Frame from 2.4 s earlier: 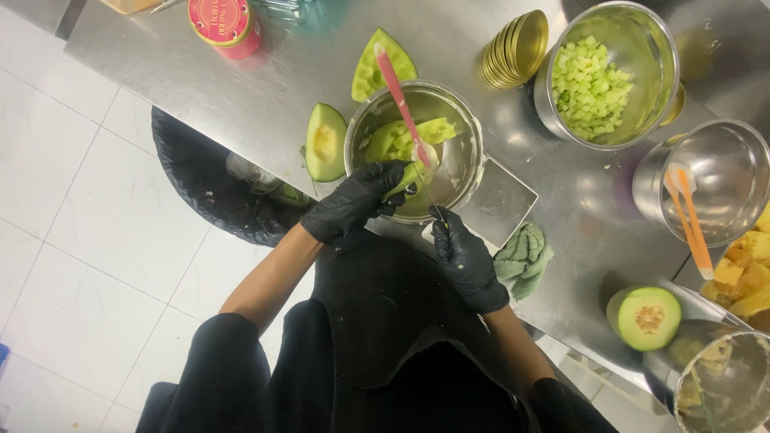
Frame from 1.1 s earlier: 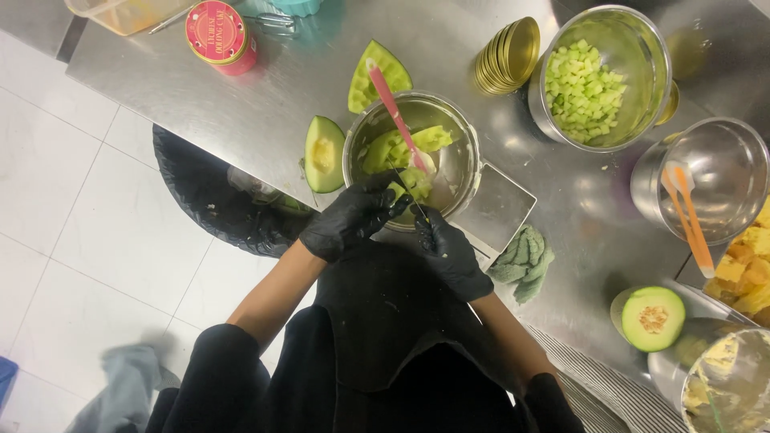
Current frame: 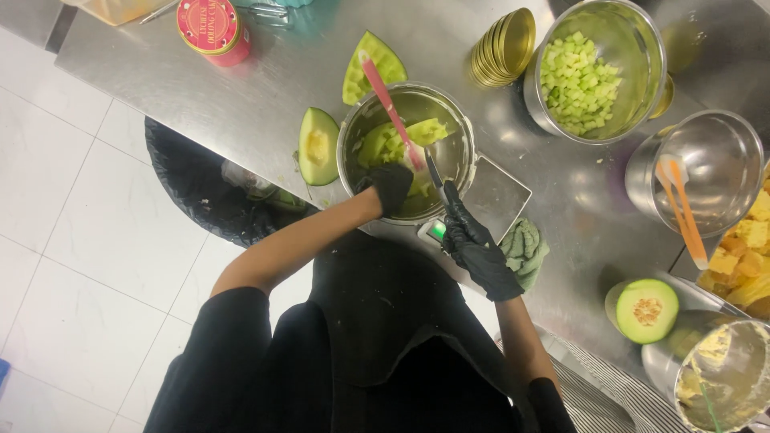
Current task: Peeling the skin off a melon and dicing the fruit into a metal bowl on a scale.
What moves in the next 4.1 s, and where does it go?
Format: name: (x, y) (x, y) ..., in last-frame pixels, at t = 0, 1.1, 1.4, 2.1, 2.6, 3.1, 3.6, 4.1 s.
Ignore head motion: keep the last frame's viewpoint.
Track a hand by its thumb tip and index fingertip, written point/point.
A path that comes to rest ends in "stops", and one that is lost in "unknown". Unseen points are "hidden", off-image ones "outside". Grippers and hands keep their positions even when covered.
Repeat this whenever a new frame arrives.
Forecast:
yellow-handled knife: (444, 198) (455, 218) (441, 235) (431, 239) (424, 218) (435, 237) (428, 236) (460, 217)
steel mixing bowl with cream smears: (405, 154) (406, 176) stops
peeled melon piece: hidden (415, 200) (410, 201) (413, 225) (393, 240) (408, 203) (415, 229) hidden
left hand: (404, 194)/(403, 186) (420, 205)/(428, 188) (407, 204)/(420, 186) (402, 228)/(418, 208) (393, 232)/(421, 217) (394, 204)/(410, 188) (406, 226)/(417, 229) (389, 180)/(381, 179)
right hand: (447, 230)/(450, 193) (457, 237)/(458, 207) (446, 257)/(446, 226) (424, 252)/(426, 221) (432, 250)/(430, 215) (445, 266)/(447, 223) (416, 253)/(429, 204) (457, 239)/(462, 200)

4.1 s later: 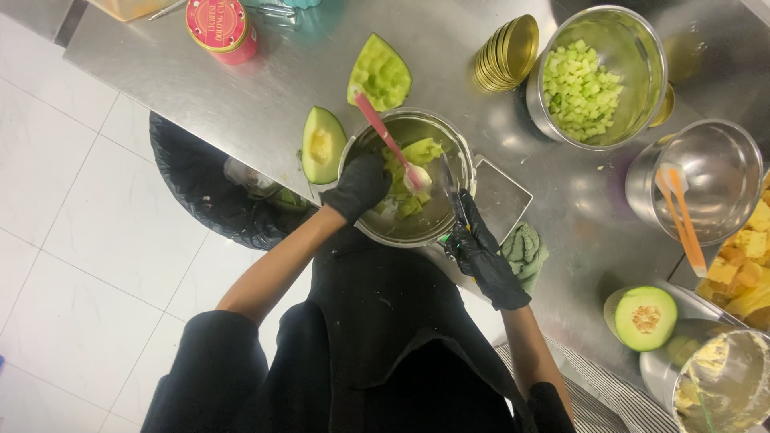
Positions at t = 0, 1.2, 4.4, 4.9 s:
long peeled melon slice: (420, 152) hidden (384, 175) (367, 177)
left hand: (389, 175)/(381, 174) (403, 167)/(398, 163) (391, 195)/(397, 186) (382, 195)/(381, 173)
right hand: (457, 234)/(462, 195) (473, 233)/(470, 208) unknown

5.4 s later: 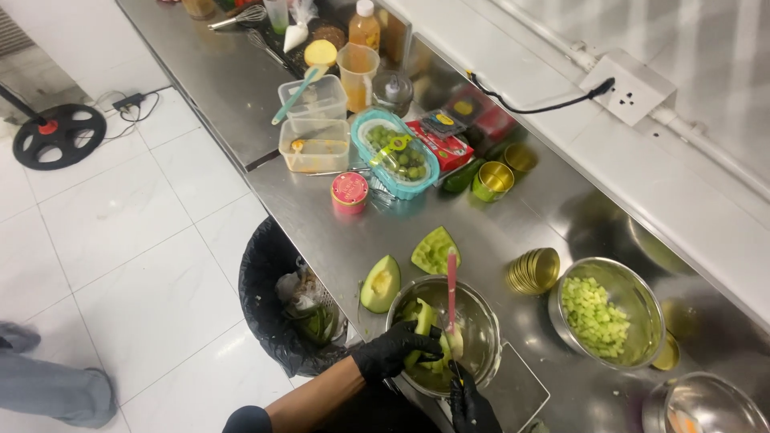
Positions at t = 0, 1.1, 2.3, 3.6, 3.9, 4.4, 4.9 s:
yellow-handled knife: (456, 373) (446, 362) (449, 362) (468, 363) (462, 359) stops
long peeled melon slice: (422, 327) (420, 316) (423, 327) (437, 349) (434, 364) (421, 360) (421, 348)
left hand: (434, 346)/(438, 336) (436, 338)/(441, 330) (435, 335)/(446, 334) (438, 348)/(433, 332) (438, 369)/(439, 353) (432, 359)/(439, 348) (413, 351)/(426, 343)
right hand: (451, 403)/(453, 378) (439, 382)/(454, 351) (443, 385)/(462, 346) (460, 376)/(472, 342) (456, 378)/(469, 340) (450, 383)/(467, 341) (448, 381)/(461, 343)

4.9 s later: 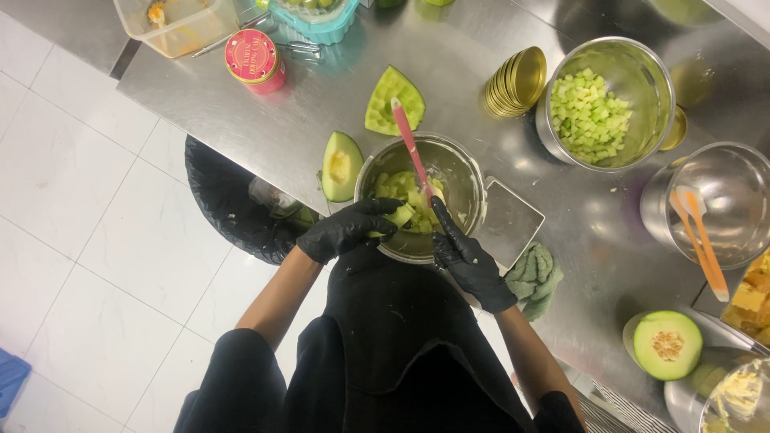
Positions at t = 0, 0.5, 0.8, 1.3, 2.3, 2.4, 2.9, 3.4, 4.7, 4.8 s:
yellow-handled knife: (438, 224) (432, 228) (434, 224) (425, 224) (423, 223) (424, 227) (435, 224) (464, 227) (461, 222) (456, 230)
long peeled melon slice: (396, 220) (399, 215) (392, 220) (404, 220) (406, 210) (406, 208) hidden hidden hidden hidden
left hand: (388, 228)/(401, 212) (394, 220)/(401, 207) (394, 232)/(405, 216) (399, 224)/(412, 205) (392, 207)/(404, 198) (394, 205)/(404, 196) (404, 222)/(414, 200) (418, 188)/(420, 181) (403, 201)/(417, 197) (399, 198)/(414, 195)
right hand: (431, 245)/(436, 202) (424, 245)/(428, 197) (428, 242)/(432, 199) (423, 239)/(426, 203) (432, 239)/(429, 221) (433, 238)/(430, 210) (430, 238)/(430, 203) (472, 227)/(461, 215) (444, 235)/(459, 193) (441, 243)/(455, 199)

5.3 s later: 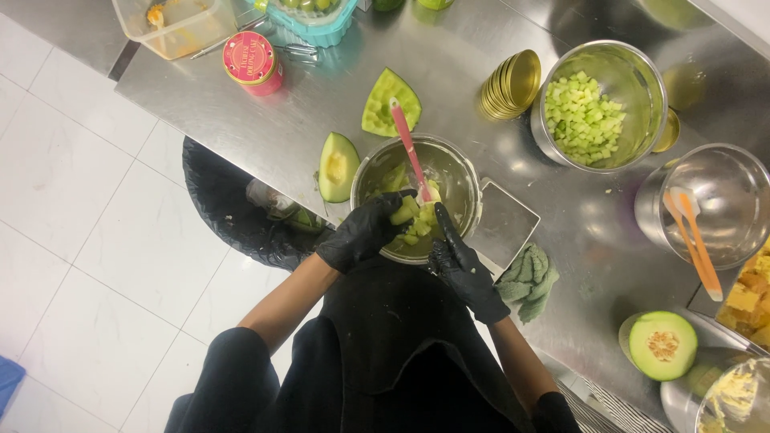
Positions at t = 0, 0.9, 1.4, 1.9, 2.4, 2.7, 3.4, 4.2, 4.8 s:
yellow-handled knife: (443, 229) (431, 225) (427, 224) (419, 221) (423, 226) (432, 227) (413, 217) (463, 228) (443, 224)
peeled melon piece: (404, 210) (401, 212) (406, 212) (412, 227) (407, 208) (403, 197) (416, 219) hidden hidden
left hand: (400, 216)/(413, 198) (390, 210)/(404, 202) (399, 212)/(407, 198) (400, 222)/(412, 216) (396, 204)/(405, 194) (393, 201)/(399, 186) (402, 217)/(410, 212) (402, 198)/(398, 199) (404, 212)/(423, 209)
right hand: (432, 245)/(440, 205) (432, 236)/(429, 204) (418, 241)/(419, 200) (418, 242)/(419, 205) (423, 243)/(422, 206) (425, 243)/(430, 203) (415, 236)/(418, 196) (472, 231)/(463, 216) (451, 221)/(443, 202)

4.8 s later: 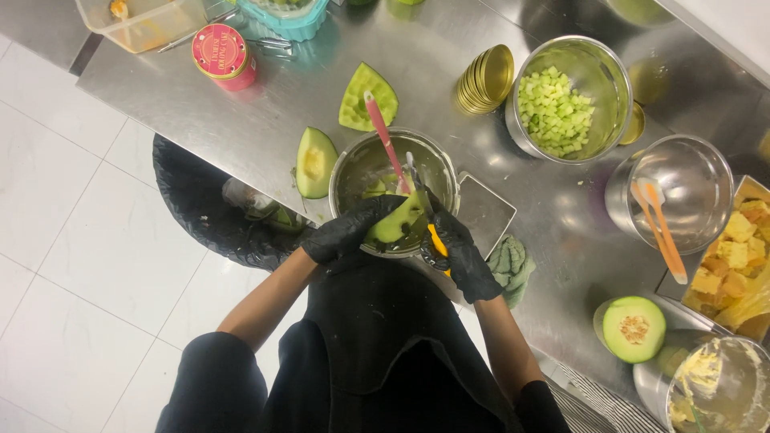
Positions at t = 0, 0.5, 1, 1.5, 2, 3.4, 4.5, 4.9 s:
peeled melon wedge: (398, 220) (396, 229) (381, 222) (374, 227) (378, 226) (385, 212) (402, 218) (411, 214)
left hand: (392, 206)/(410, 204) (398, 216)/(414, 211) (386, 200)/(401, 197) (378, 206)/(394, 204) (383, 211)/(396, 205) (380, 213)/(390, 195) (397, 213)/(411, 206) (401, 218)/(408, 205)
right hand: (438, 216)/(430, 198) (429, 247)/(433, 210) (418, 221)/(436, 177) (414, 225)/(422, 185) (412, 248)/(416, 204) (424, 247)/(425, 202) (428, 227)/(422, 198) (419, 239)/(423, 198)

